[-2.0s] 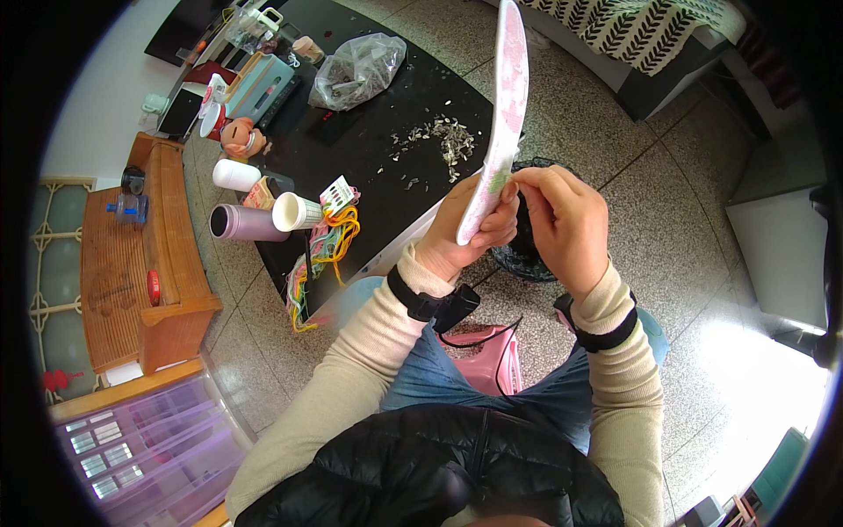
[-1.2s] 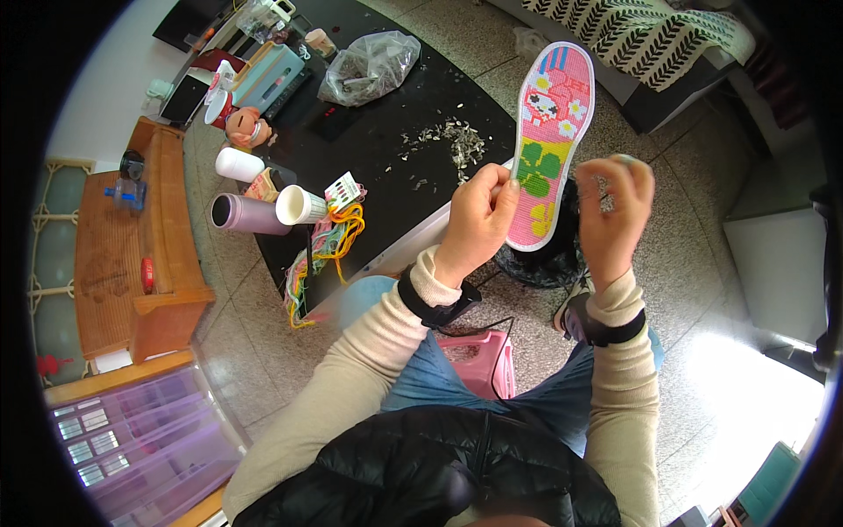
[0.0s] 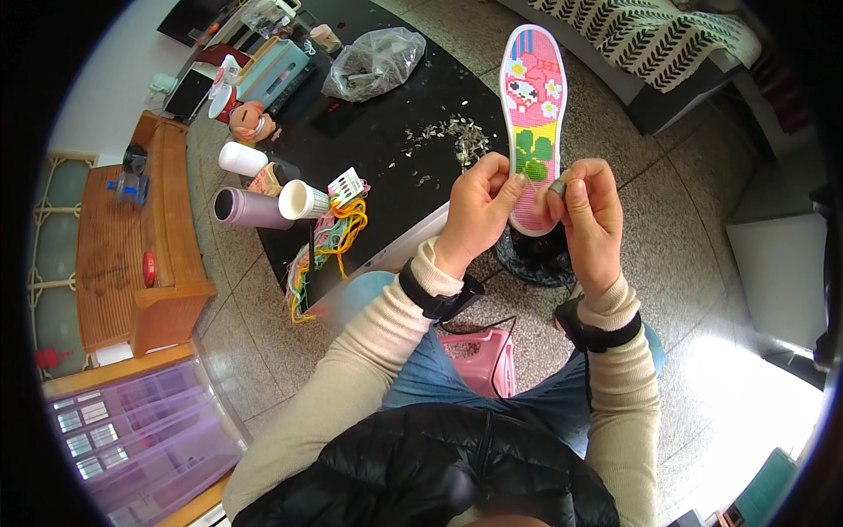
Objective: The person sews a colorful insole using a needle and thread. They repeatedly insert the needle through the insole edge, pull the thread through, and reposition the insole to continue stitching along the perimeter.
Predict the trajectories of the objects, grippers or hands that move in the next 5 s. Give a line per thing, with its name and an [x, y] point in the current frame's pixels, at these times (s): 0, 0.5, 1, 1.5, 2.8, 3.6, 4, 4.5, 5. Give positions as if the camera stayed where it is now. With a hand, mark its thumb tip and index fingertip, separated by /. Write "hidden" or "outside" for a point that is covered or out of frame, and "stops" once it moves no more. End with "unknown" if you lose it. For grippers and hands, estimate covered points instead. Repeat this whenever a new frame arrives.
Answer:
pink embroidered insole: [533, 126] [525, 116] [498, 106] [517, 108] [541, 116] [543, 117] [590, 140] [592, 205] [601, 214]
needle with green thread: [547, 188] [536, 195] [557, 199] [529, 187] [526, 183] [528, 184] [523, 189] hidden hidden
left hand: [527, 176]/[525, 176] [516, 171]/[514, 169] [496, 155]/[499, 156] [510, 164]/[508, 165] [521, 178]/[517, 175] [521, 178]/[516, 178] [513, 178]/[513, 171] [507, 189]/[519, 171] [515, 202]/[536, 186]
right hand: [576, 179]/[567, 183] [560, 188]/[554, 190] [618, 213]/[604, 206] [537, 184]/[529, 187] [532, 186]/[526, 191] [535, 184]/[532, 192] [534, 190]/[530, 198] [534, 199]/[534, 223] [542, 197]/[534, 217]

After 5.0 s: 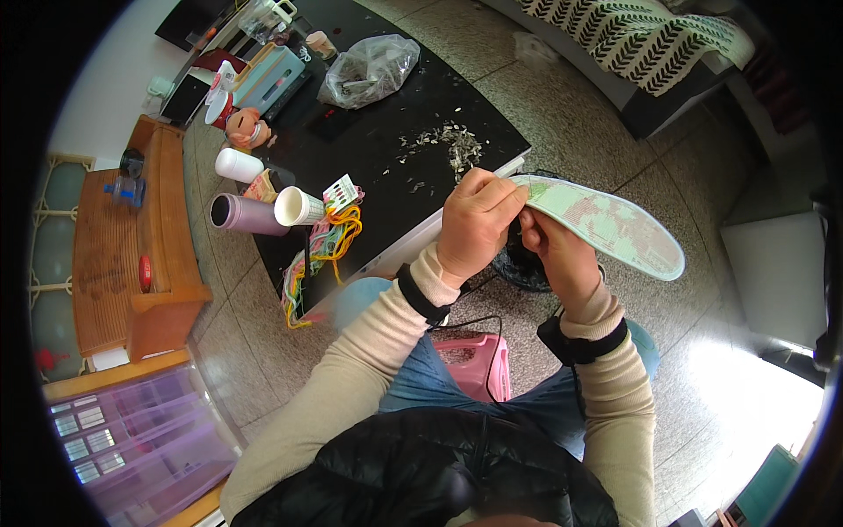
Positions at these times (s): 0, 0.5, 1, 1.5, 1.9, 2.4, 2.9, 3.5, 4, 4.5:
pink embroidered insole: [593, 219] [590, 189] [534, 130] [476, 131] [485, 133] [489, 132] [571, 161] [559, 159] [569, 169] [573, 173]
needle with green thread: hidden hidden [553, 192] [541, 207] [509, 182] [509, 181] hidden hidden hidden hidden
left hand: [508, 208]/[528, 191] [532, 216]/[526, 206] [503, 181]/[510, 198] [480, 166]/[492, 201] [489, 172]/[497, 209] [490, 174]/[500, 210] [517, 189]/[528, 201] [513, 188]/[519, 199] [520, 196]/[529, 202] [523, 198]/[525, 207]
right hand: [534, 202]/[527, 222] [546, 210]/[537, 186] [611, 166]/[601, 173] [569, 174]/[562, 172] [528, 198]/[521, 185] [527, 200]/[521, 185] [535, 198]/[535, 183] [537, 194]/[535, 178] [539, 203]/[534, 189] [542, 202]/[536, 185]

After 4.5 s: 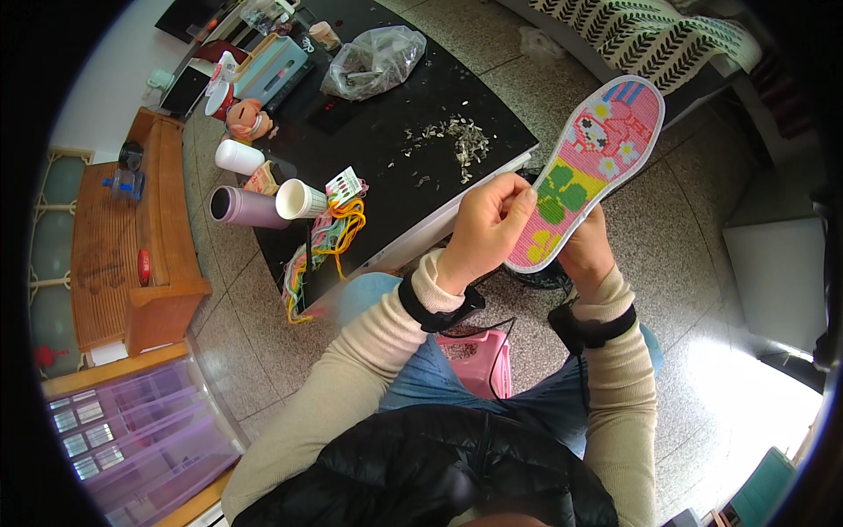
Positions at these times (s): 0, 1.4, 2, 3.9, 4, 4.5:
pink embroidered insole: [584, 171] [537, 120] [558, 130] [500, 123] stops
needle with green thread: hidden [548, 219] [530, 186] [525, 178] stops
left hand: [533, 195]/[535, 205] [510, 167]/[508, 165] [522, 179]/[514, 179] [499, 174]/[510, 197] [500, 175]/[511, 199] [502, 179]/[516, 202]
right hand: [551, 200]/[546, 183] [587, 180]/[579, 176] [542, 185]/[532, 192] [543, 187]/[539, 179] [541, 188]/[538, 179] [539, 195]/[535, 183]

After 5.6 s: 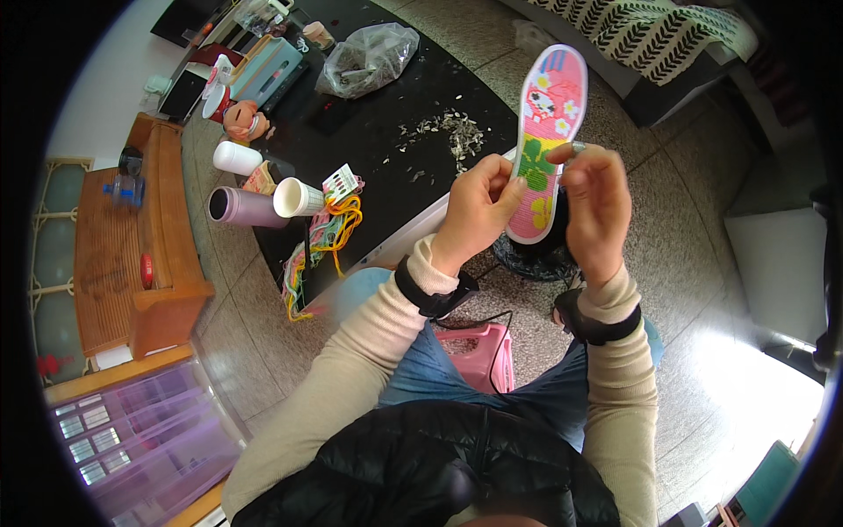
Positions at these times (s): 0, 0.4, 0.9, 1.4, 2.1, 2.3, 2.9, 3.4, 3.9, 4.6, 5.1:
pink embroidered insole: [544, 138] [478, 99] [537, 129] [527, 136] [515, 134] [527, 140] [536, 141] [583, 87] [742, 77] [780, 85] [775, 80]
needle with green thread: [549, 163] [587, 181] [562, 177] [577, 170] [599, 186] [568, 179] [566, 167] [575, 162] [562, 148] [630, 167] [558, 107]
left hand: [524, 182]/[521, 185] [475, 140]/[476, 145] [508, 163]/[510, 155] [507, 175]/[517, 168] [508, 172]/[514, 168] [518, 176]/[519, 179] [527, 189]/[522, 187] [517, 125]/[510, 104] [625, 28]/[625, 6] [652, 7]/outside [646, 11]/outside
right hand: [572, 166]/[571, 165] [644, 151]/[629, 155] [601, 155]/[587, 158] [610, 155]/[599, 151] [633, 155]/[622, 153] [606, 154]/[593, 154] [597, 153]/[586, 150] [603, 161]/[594, 160] [582, 158]/[572, 151] [582, 153]/[565, 151] [580, 150]/[555, 166]

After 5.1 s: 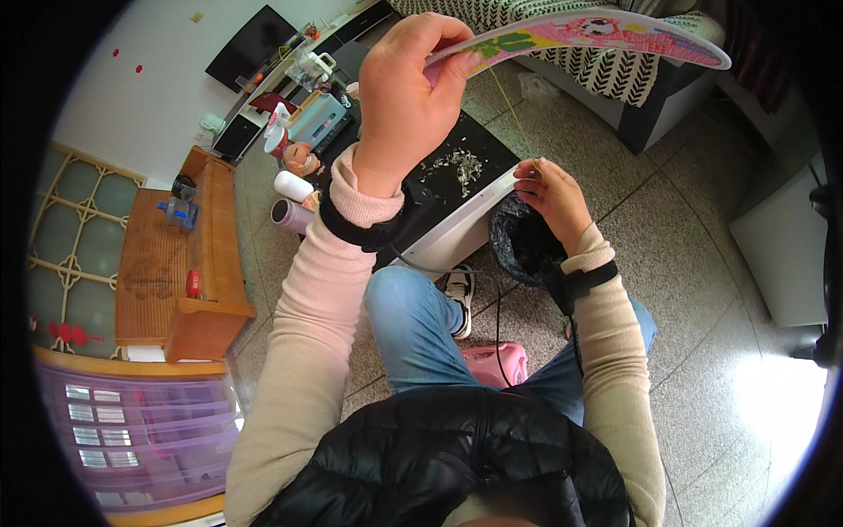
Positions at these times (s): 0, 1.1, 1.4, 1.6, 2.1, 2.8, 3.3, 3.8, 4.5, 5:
pink embroidered insole: [560, 34] [535, 36] [537, 44] [533, 48] [463, 109] [501, 157] [508, 161] [507, 150] [511, 149] [532, 157]
needle with green thread: [519, 129] [499, 155] [510, 155] [500, 166] [525, 167] [505, 187] [507, 192] [522, 180] [498, 193] [496, 201]
left hand: [472, 51]/[466, 39] [450, 59]/[442, 48] [462, 67]/[453, 55] [461, 73]/[453, 63] [455, 150]/[441, 127] [495, 189]/[496, 190] [503, 197]/[500, 188] [488, 186]/[486, 178] [492, 188]/[490, 188] [490, 188]/[486, 185]
right hand: [542, 158]/[524, 173] [524, 167]/[513, 159] [525, 167]/[506, 168] [515, 178]/[502, 179] [531, 167]/[531, 165] [515, 187]/[513, 181] [513, 186]/[516, 181] [546, 161]/[541, 163] [504, 189]/[501, 196] [508, 192]/[503, 200]

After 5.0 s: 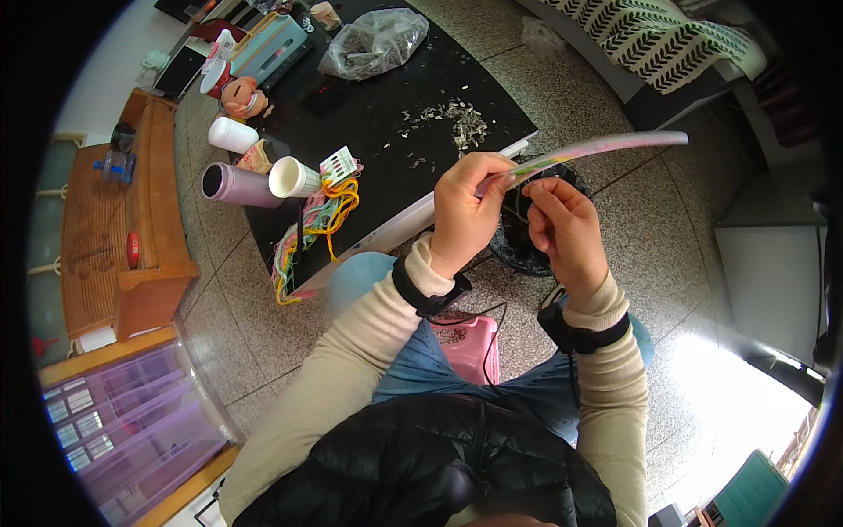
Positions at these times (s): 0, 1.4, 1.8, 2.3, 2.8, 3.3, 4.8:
pink embroidered insole: [580, 149] [590, 176] [488, 105] [501, 120] [503, 121] [505, 121] [528, 128]
needle with green thread: [519, 194] hidden [554, 174] [510, 175] [511, 176] [513, 179] [587, 176]
left hand: [513, 175]/[509, 169] [524, 190]/[528, 187] [483, 162]/[508, 173] [489, 168]/[516, 193] [487, 169]/[520, 193] [486, 169]/[520, 194] [505, 167]/[504, 157]
right hand: [537, 186]/[527, 194] [591, 182]/[573, 170] [610, 161]/[602, 163] [531, 192]/[524, 177] [532, 193]/[525, 178] [533, 195]/[526, 180] [643, 167]/[636, 171]

